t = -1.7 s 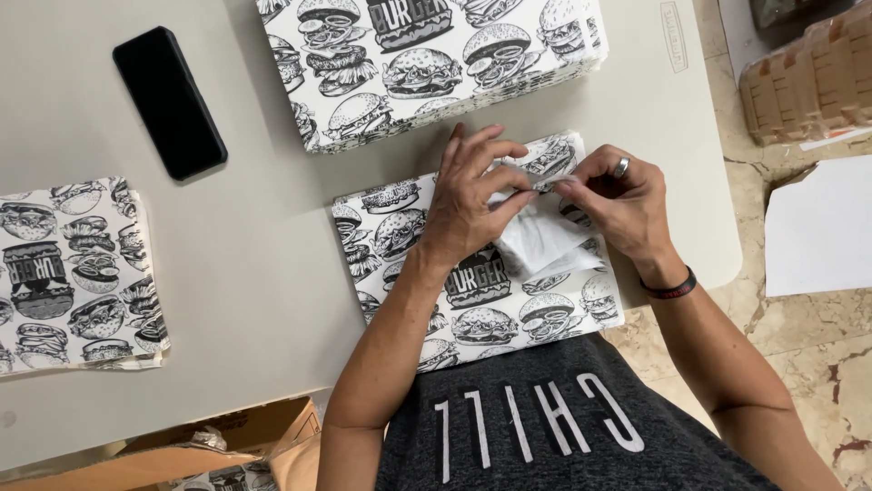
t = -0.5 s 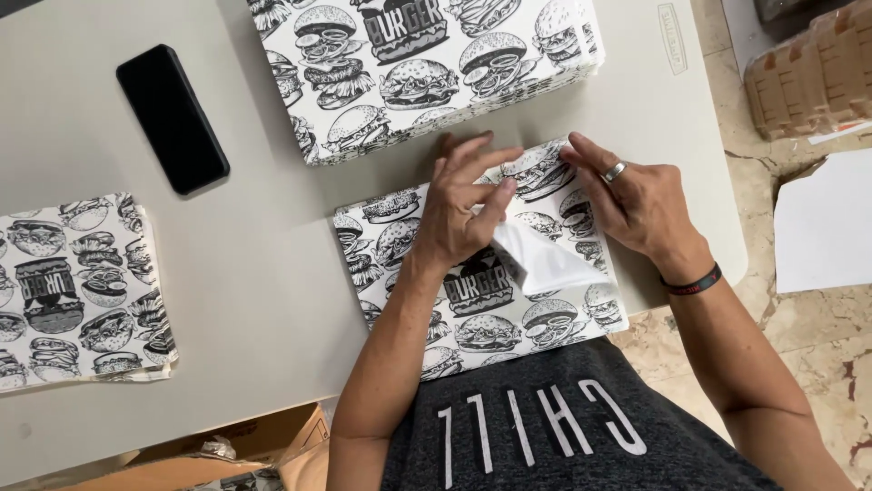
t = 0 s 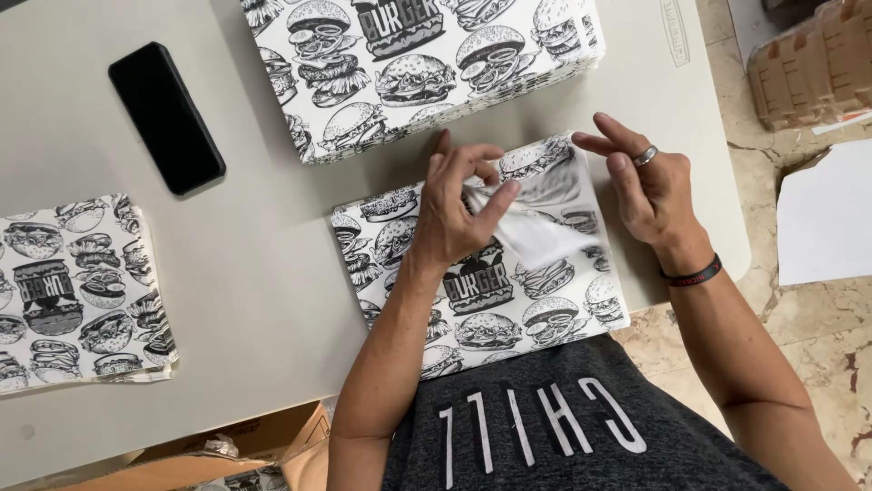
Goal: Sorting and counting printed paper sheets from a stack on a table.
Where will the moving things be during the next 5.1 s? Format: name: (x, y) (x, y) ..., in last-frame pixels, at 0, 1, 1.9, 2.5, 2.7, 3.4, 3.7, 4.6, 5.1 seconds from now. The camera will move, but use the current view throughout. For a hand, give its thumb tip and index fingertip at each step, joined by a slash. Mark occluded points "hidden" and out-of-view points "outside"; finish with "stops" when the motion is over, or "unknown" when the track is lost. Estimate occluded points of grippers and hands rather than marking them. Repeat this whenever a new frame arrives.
left hand: (515, 191)/(501, 158) (513, 178)/(495, 202) (517, 180)/(505, 190) (512, 174)/(498, 208) (518, 177)/(494, 203) (490, 167)/(497, 202) (515, 172)/(496, 202) (515, 172)/(497, 202) (510, 176)/(499, 187)
right hand: (616, 157)/(594, 115) (624, 164)/(584, 119) (605, 188)/(560, 140) (606, 171)/(569, 134) (596, 183)/(558, 141) (616, 161)/(576, 127) (599, 180)/(561, 138) (604, 165)/(564, 135) (638, 164)/(590, 125)

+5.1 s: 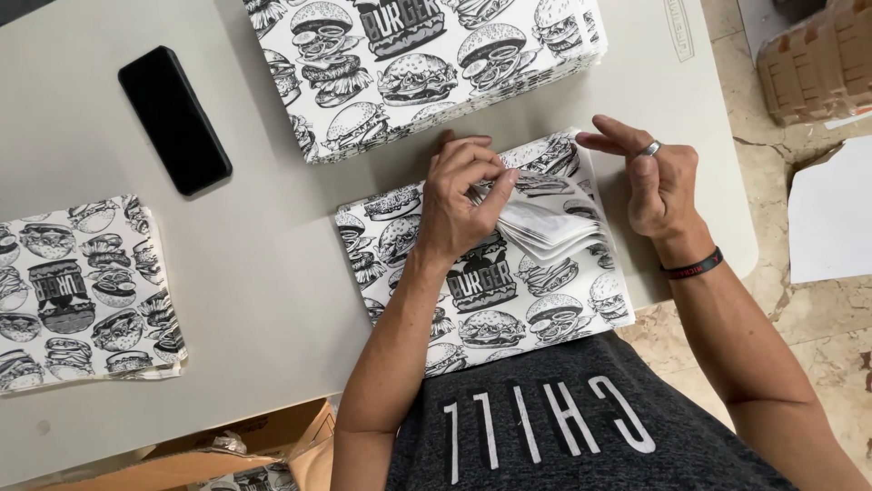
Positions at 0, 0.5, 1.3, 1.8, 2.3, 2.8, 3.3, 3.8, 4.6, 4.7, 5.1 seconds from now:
left hand: (514, 173)/(504, 185) (519, 174)/(503, 203) (490, 162)/(496, 200) (513, 168)/(498, 201) (505, 167)/(496, 194) (515, 170)/(502, 200) stops
right hand: (643, 160)/(595, 121) (609, 163)/(571, 132) (619, 155)/(577, 128) (628, 166)/(578, 127) (633, 157)/(587, 123) (600, 176)/(561, 138) (640, 154)/(592, 119) (610, 173)/(570, 133) (613, 162)/(574, 130) (605, 170)/(569, 136) (647, 150)/(598, 117)

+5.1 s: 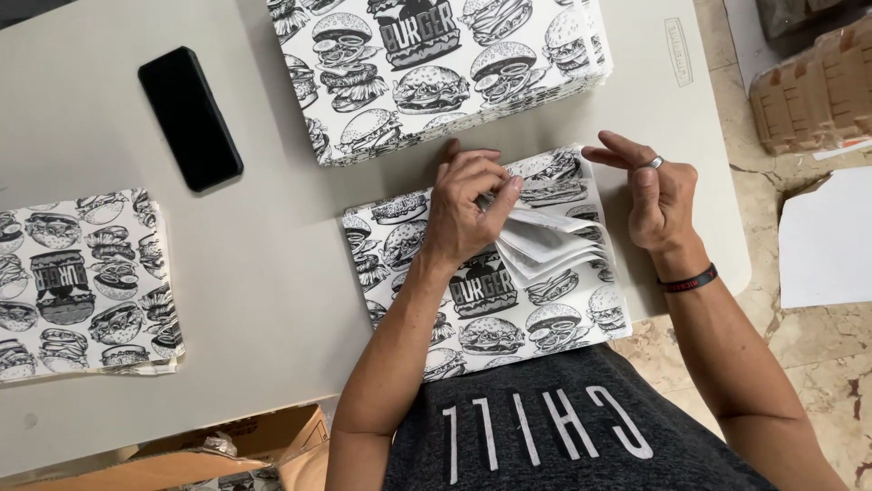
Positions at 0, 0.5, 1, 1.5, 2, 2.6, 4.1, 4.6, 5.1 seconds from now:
left hand: (521, 181)/(503, 206) (504, 171)/(503, 206) (520, 177)/(505, 208) (510, 176)/(497, 211) (521, 178)/(508, 208) (517, 178)/(513, 170) (516, 173)/(512, 202) stops
right hand: (647, 166)/(601, 132) (641, 162)/(598, 134) (622, 185)/(576, 149) (624, 169)/(589, 139) (608, 184)/(571, 148) (612, 182)/(591, 142) (621, 169)/(584, 142) (636, 171)/(591, 138) (603, 178)/(569, 147)

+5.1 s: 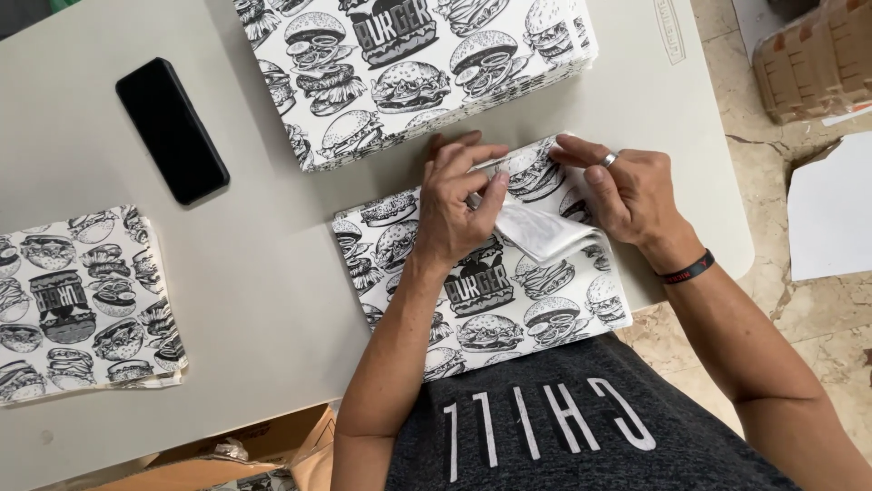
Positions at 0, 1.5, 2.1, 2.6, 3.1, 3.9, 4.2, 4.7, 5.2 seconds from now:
right hand: (593, 168)/(557, 137) (602, 172)/(560, 136) (612, 164)/(571, 126) (604, 187)/(555, 140) (604, 166)/(564, 132) (596, 179)/(561, 140) (631, 160)/(587, 116) (594, 181)/(555, 142) (628, 166)/(581, 127)

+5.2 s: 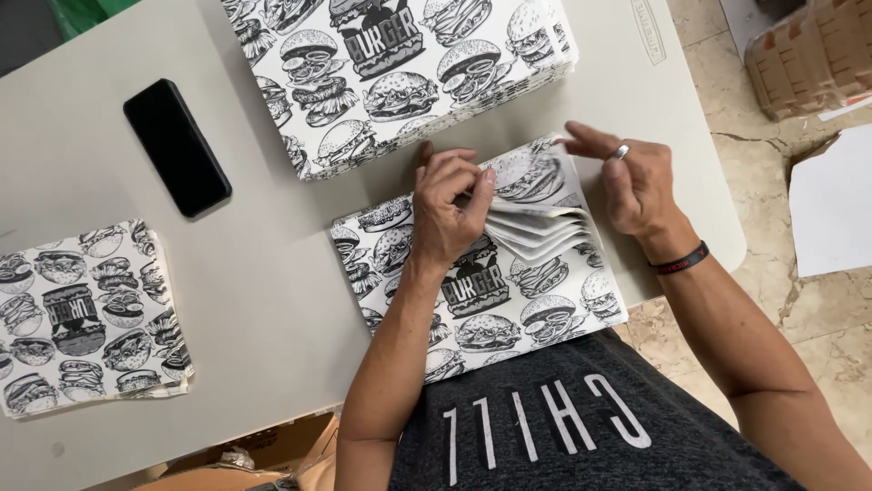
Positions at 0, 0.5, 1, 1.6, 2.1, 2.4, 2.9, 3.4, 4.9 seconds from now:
left hand: (491, 174)/(482, 204) (495, 174)/(484, 203) (494, 174)/(479, 209) (496, 178)/(486, 202) (496, 178)/(492, 168) (490, 170)/(496, 183) (495, 168)/(487, 212) (498, 173)/(482, 204) (472, 171)/(483, 204)
right hand: (612, 163)/(566, 128) (584, 170)/(548, 137) (620, 159)/(572, 121) (585, 178)/(547, 137) (557, 183)/(557, 183) (576, 180)/(555, 196) (579, 179)/(545, 150) (618, 164)/(577, 126) (601, 172)/(563, 134)

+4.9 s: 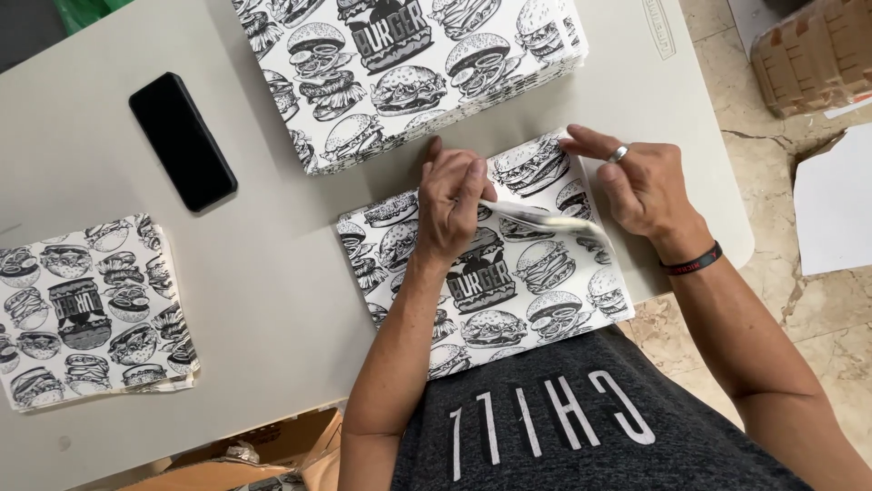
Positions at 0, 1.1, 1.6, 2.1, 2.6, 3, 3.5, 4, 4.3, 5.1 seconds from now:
right hand: (609, 166)/(571, 129) (594, 179)/(554, 138) (624, 159)/(581, 118) (584, 182)/(565, 161) (570, 194)/(573, 210) (568, 184)/(563, 193) (552, 198)/(556, 205) (579, 163)/(561, 130) (590, 178)/(554, 140) (603, 180)/(562, 137)

